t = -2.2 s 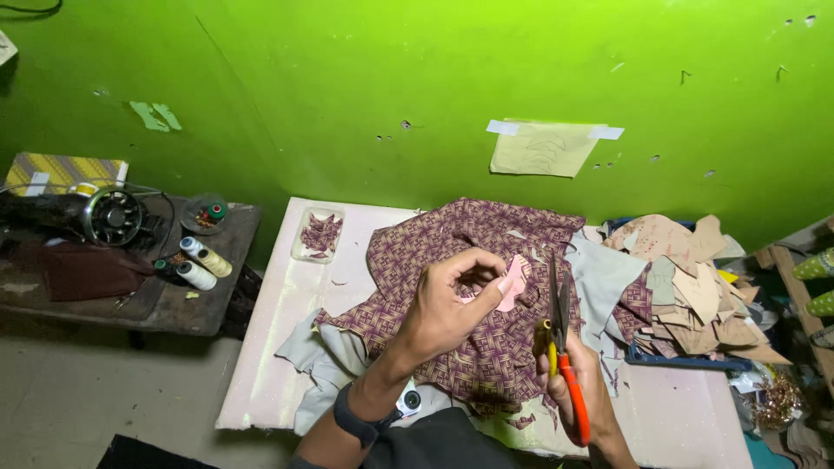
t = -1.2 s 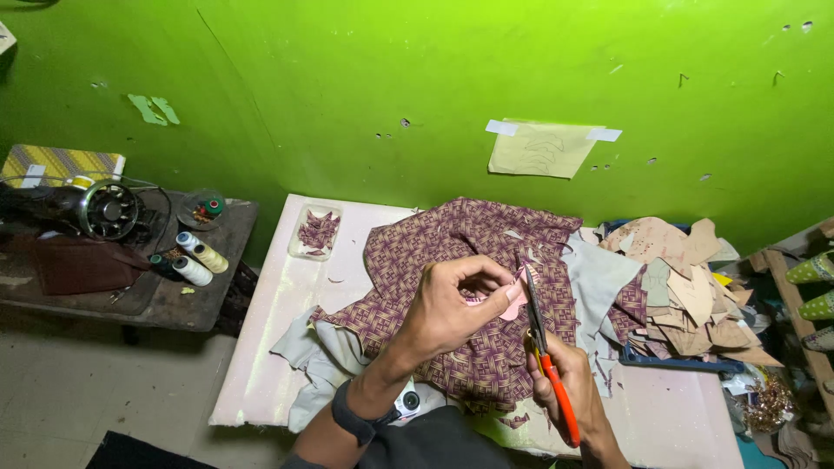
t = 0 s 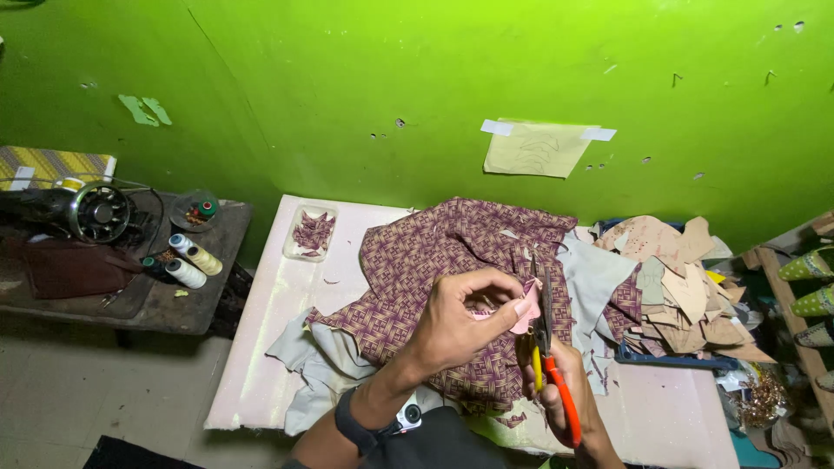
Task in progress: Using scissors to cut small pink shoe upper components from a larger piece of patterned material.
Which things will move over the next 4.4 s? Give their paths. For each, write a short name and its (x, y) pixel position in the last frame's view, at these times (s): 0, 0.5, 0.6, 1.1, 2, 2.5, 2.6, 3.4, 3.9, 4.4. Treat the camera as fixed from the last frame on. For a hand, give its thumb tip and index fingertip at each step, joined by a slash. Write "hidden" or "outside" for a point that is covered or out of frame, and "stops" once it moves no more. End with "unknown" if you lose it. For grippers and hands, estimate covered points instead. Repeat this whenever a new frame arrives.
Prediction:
orange and yellow handled scissors: (545, 349) (545, 351) (548, 349) (581, 324) (613, 314) (592, 310) (581, 321) (539, 345) stops
small pink patterned shoe upper piece: (525, 309) (525, 310) (526, 310) (514, 334) (525, 281) (524, 263) (511, 250) (505, 248) (503, 248) (515, 247)
left hand: (522, 305)/(522, 299) (522, 306)/(525, 297) (519, 307)/(523, 295) (506, 332)/(512, 323) (536, 310)/(529, 298) (520, 293)/(521, 279) (514, 282)/(514, 266) (510, 280)/(504, 268) stops
right hand: (551, 388)/(530, 366) (552, 388)/(529, 369) (551, 387)/(533, 373) (529, 341)/(535, 315) (556, 312)/(575, 317) (542, 319)/(558, 321) (540, 335)/(552, 337) (544, 375)/(517, 365) (552, 372)/(517, 364) (540, 380)/(539, 374)

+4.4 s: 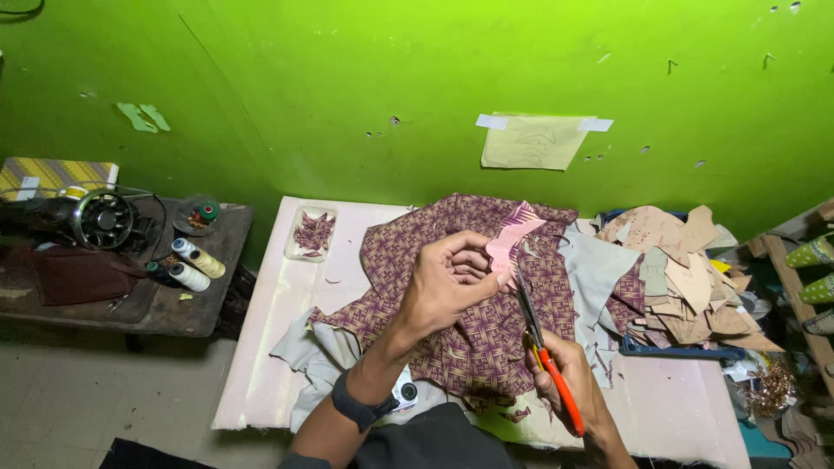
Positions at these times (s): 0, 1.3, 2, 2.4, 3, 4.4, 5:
small pink patterned shoe upper piece: (507, 241) (514, 262) (520, 268) (521, 271) (524, 277) (526, 284) (518, 287)
left hand: (505, 276)/(498, 257) (509, 292)/(480, 248) (508, 278)/(507, 278) (512, 283)/(511, 282) (512, 282)/(508, 270) (520, 288)/(520, 288) (510, 282)/(510, 279)
right hand: (535, 372)/(537, 367) (529, 380)/(524, 352) (532, 377)/(525, 355) (535, 374)/(512, 333) (535, 372)/(518, 351) (540, 378)/(520, 348) (530, 374)/(531, 357)

